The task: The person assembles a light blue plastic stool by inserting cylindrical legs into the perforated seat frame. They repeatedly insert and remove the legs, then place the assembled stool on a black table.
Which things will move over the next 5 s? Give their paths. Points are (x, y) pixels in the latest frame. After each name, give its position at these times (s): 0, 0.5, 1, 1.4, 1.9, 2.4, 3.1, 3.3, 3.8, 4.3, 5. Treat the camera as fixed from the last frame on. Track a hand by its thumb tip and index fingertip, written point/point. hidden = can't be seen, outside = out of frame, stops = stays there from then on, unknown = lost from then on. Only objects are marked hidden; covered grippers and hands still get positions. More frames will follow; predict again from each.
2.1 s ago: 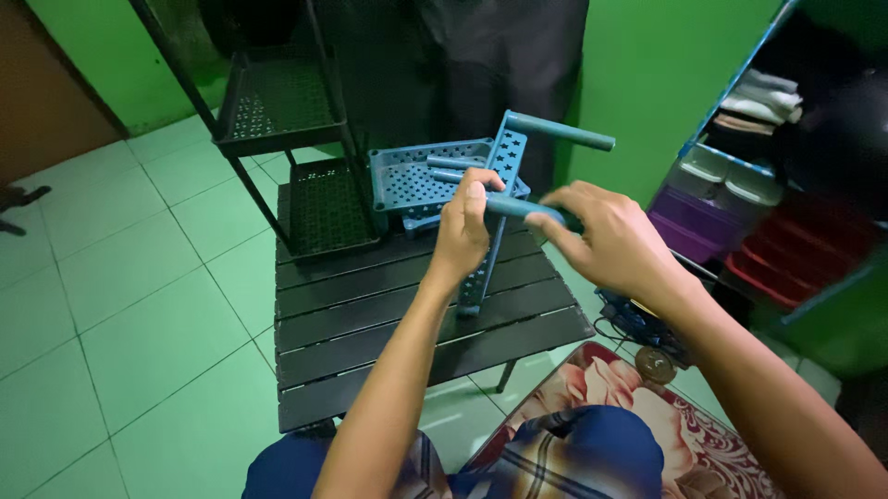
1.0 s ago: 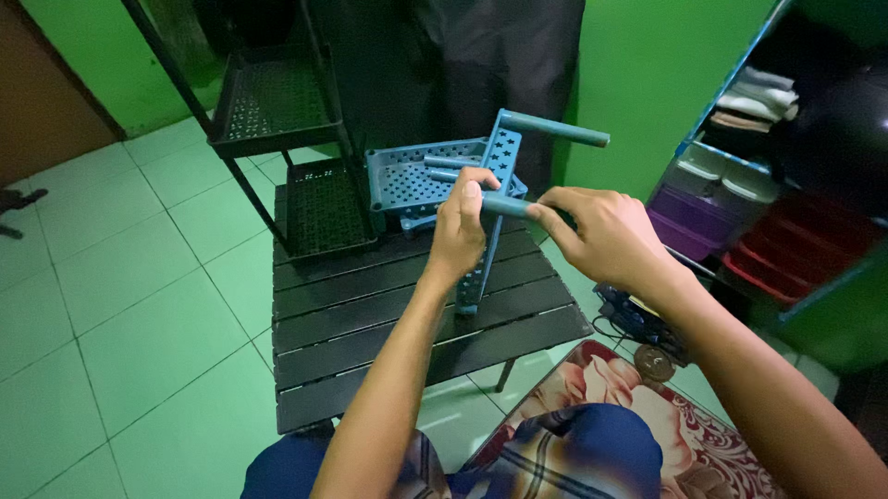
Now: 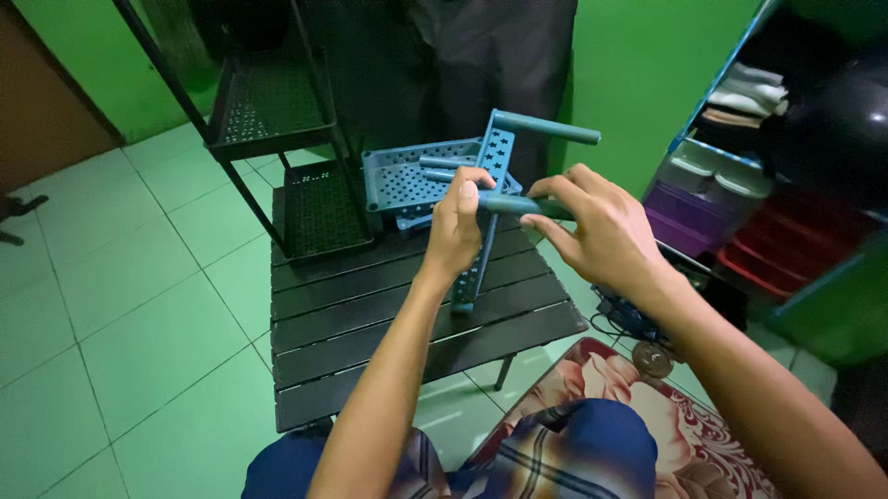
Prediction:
light blue perforated tray: (481, 218) (468, 221) (405, 230) (395, 225) (389, 219) (426, 236) (456, 248) (469, 255) stops
blue cylindrical leg: (523, 205) (581, 191) (530, 176) (448, 159) (431, 166) (414, 172) stops
blue cylindrical leg: (547, 128) (518, 125) (469, 135) (455, 133) (446, 131) (483, 149) (491, 153) (495, 159) (496, 167) (489, 161) (504, 162)
left hand: (466, 184)/(488, 186) (435, 184)/(460, 188) (322, 205)/(365, 202) (316, 213)/(358, 207) (322, 214)/(361, 210) (378, 235)/(413, 224) (447, 137)/(455, 124) (459, 161)/(468, 150) (458, 166)/(467, 172) (455, 157)/(462, 165) (469, 163)/(470, 179)
right hand: (525, 226)/(538, 201) (580, 210)/(594, 188) (539, 197)/(541, 181) (459, 167)/(470, 163) (467, 156)/(464, 151) (497, 133)/(486, 151) (498, 155)/(502, 157) (501, 160)/(510, 170) (505, 140)/(522, 173) (496, 135)/(521, 174) (511, 164)/(523, 185)

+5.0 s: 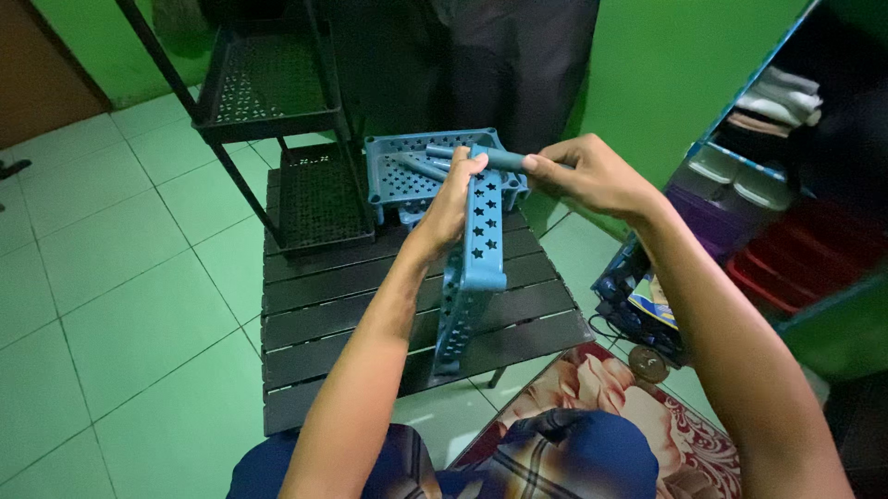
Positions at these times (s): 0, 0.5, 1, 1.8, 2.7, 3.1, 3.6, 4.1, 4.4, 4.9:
light blue perforated tray: (472, 261) (471, 265) (469, 265) (465, 263) (473, 265) (450, 260) (468, 269) (476, 277) (470, 273) (465, 290)
blue cylindrical leg: (516, 162) (518, 164) (515, 163) (519, 164) (519, 161) (545, 159) (584, 163) (588, 171) (523, 160) (450, 171)
left hand: (479, 162)/(479, 179) (476, 160)/(481, 171) (470, 155)/(474, 171) (466, 157)/(470, 169) (470, 155)/(474, 168) (422, 146)/(431, 169) (500, 173)/(472, 163) (547, 219)/(517, 201) (543, 226)/(513, 214) (446, 220)/(433, 206)
right hand: (524, 166)/(535, 188) (545, 156)/(554, 191) (539, 169)/(540, 175) (525, 175)/(543, 165) (525, 174)/(528, 148) (551, 178)/(556, 152) (592, 180)/(597, 164) (608, 186)/(602, 169) (541, 172)/(537, 153) (468, 172)/(468, 159)

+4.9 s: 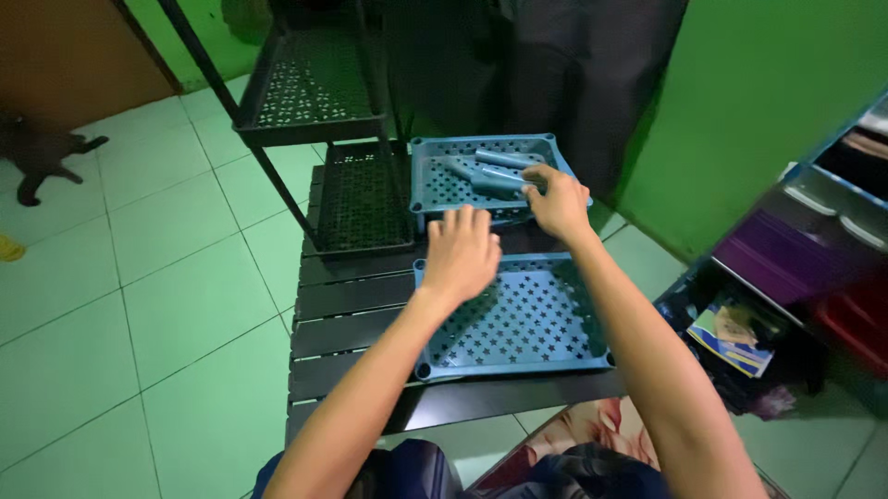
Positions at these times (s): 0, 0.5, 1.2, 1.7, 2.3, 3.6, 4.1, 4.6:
light blue perforated tray: (486, 172) (485, 173) (508, 162) (532, 253) (507, 264) (509, 262) (503, 274) (500, 295)
blue cylindrical leg: (502, 183) hidden hidden (515, 330) stops
blue cylindrical leg: (506, 159) (506, 159) (506, 159) (506, 159) (539, 264) (492, 181) (490, 167) (490, 167)
left hand: (494, 243)/(481, 224) (454, 227)/(465, 201) (468, 214)/(489, 188) (447, 271)/(438, 250) (430, 274)/(434, 246) (433, 271)/(442, 247) (414, 287)/(426, 261) (415, 296)/(416, 275)
right hand: (523, 188)/(525, 173) (544, 221)/(548, 203) (587, 212)/(590, 197) (638, 308)/(637, 293) (586, 281)/(581, 257) (528, 181)/(526, 164) (589, 266)/(590, 239) (578, 288)/(582, 259)

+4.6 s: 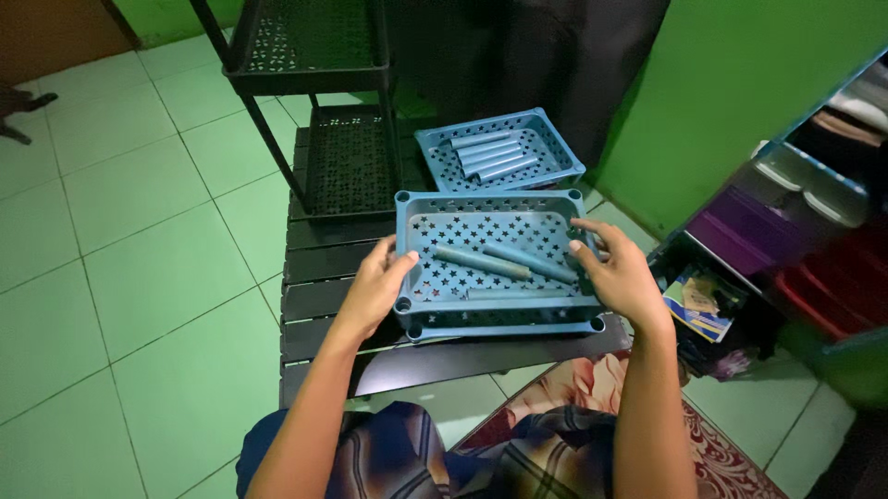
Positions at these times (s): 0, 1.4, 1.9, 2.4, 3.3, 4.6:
blue cylindrical leg: (481, 262) (481, 262) (481, 262) (481, 262) (519, 173) (498, 149)
blue cylindrical leg: (530, 262) (501, 159) (490, 146) (495, 147) (495, 147) hidden
left hand: (413, 254)/(413, 236) (405, 237)/(399, 222) (405, 241)/(406, 219) (408, 241)/(406, 223) (438, 249)/(433, 215) (440, 248)/(437, 225)
right hand: (571, 247)/(575, 220) (529, 176)/(532, 161) (516, 145)/(519, 127) (526, 226)/(525, 207) (540, 194)/(543, 179) (503, 296)/(501, 286)

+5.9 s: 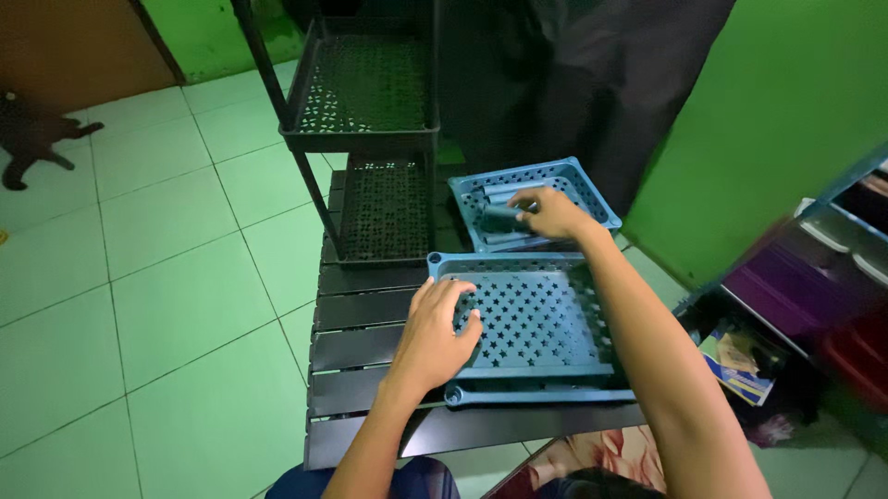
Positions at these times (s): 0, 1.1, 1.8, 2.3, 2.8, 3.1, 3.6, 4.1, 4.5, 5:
light blue perforated tray: (534, 394) (534, 394) (534, 394) (534, 394) (534, 394) (534, 394) (534, 394) (534, 394) (534, 394) (562, 362)
light blue perforated tray: (524, 319) (524, 318) (526, 318) (526, 319) (529, 319) (532, 320) (528, 321) (530, 319) (598, 271) (629, 265)
light blue perforated tray: (533, 208) (533, 208) (533, 208) (533, 208) (530, 209) (568, 233) stops
blue cylindrical leg: (511, 213) (518, 223) (515, 221) (515, 222) (534, 220) stops
left hand: (477, 314)/(472, 291) (479, 313)/(473, 289) (481, 311)/(476, 287) (481, 312)/(475, 289) (480, 313)/(474, 291) (479, 313)/(475, 292) (436, 306)/(438, 273) (439, 301)/(437, 286) (435, 308)/(434, 307) (457, 329)/(443, 301)
right hand: (518, 218)/(510, 203) (534, 236)/(521, 213) (535, 224)/(523, 215) (533, 230)/(522, 216) (575, 204)/(593, 202) (578, 201)/(578, 194) (623, 286)/(627, 289) (619, 330)/(627, 331) (693, 314)/(690, 319) (719, 318)/(716, 322)

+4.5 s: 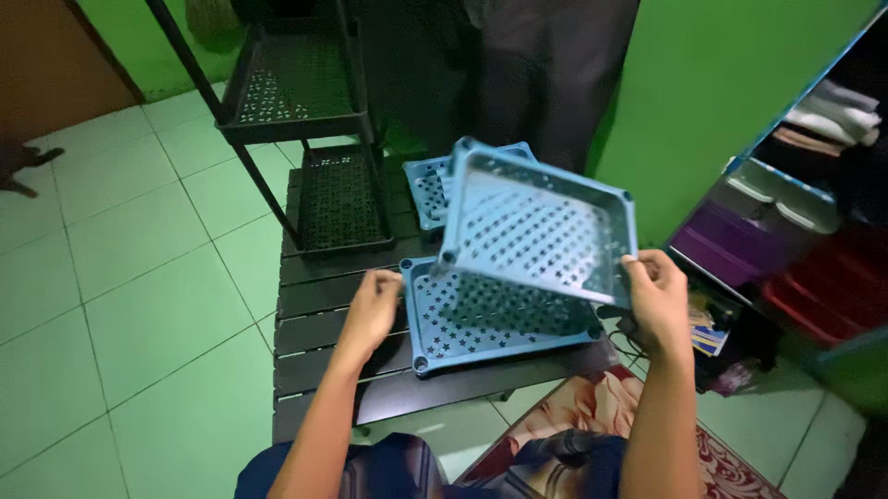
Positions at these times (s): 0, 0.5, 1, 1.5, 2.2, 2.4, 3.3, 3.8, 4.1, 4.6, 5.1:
light blue perforated tray: (497, 316) (501, 305) (436, 314) (447, 292) (514, 228) (511, 213) (517, 199) (524, 168) (533, 153) (509, 172) (502, 189)
light blue perforated tray: (538, 229) (568, 221) (639, 222) (598, 308) (487, 320) (483, 312) stops
light blue perforated tray: (451, 184) (451, 184) (451, 184) (451, 184) (451, 184) (451, 184) (529, 137) (647, 124) (677, 121) (681, 109) (568, 122)
left hand: (394, 279)/(396, 281) (417, 297)/(403, 274) (336, 296)/(326, 269) (311, 280)/(299, 245) (413, 218)/(409, 201) (410, 214)/(405, 194) (424, 210)/(416, 191) (432, 177)/(426, 171) (436, 163)/(430, 163) (428, 171)/(422, 170) (435, 180)/(427, 180)
right hand: (627, 258)/(627, 263) (653, 260)/(652, 265) (724, 276)/(722, 283) (643, 309)/(643, 310) (583, 300)/(586, 307) (597, 235)/(596, 232) (601, 177)/(603, 191) (718, 157)/(723, 174) (749, 158)/(753, 179) (760, 151)/(756, 173) (637, 161)/(634, 181)

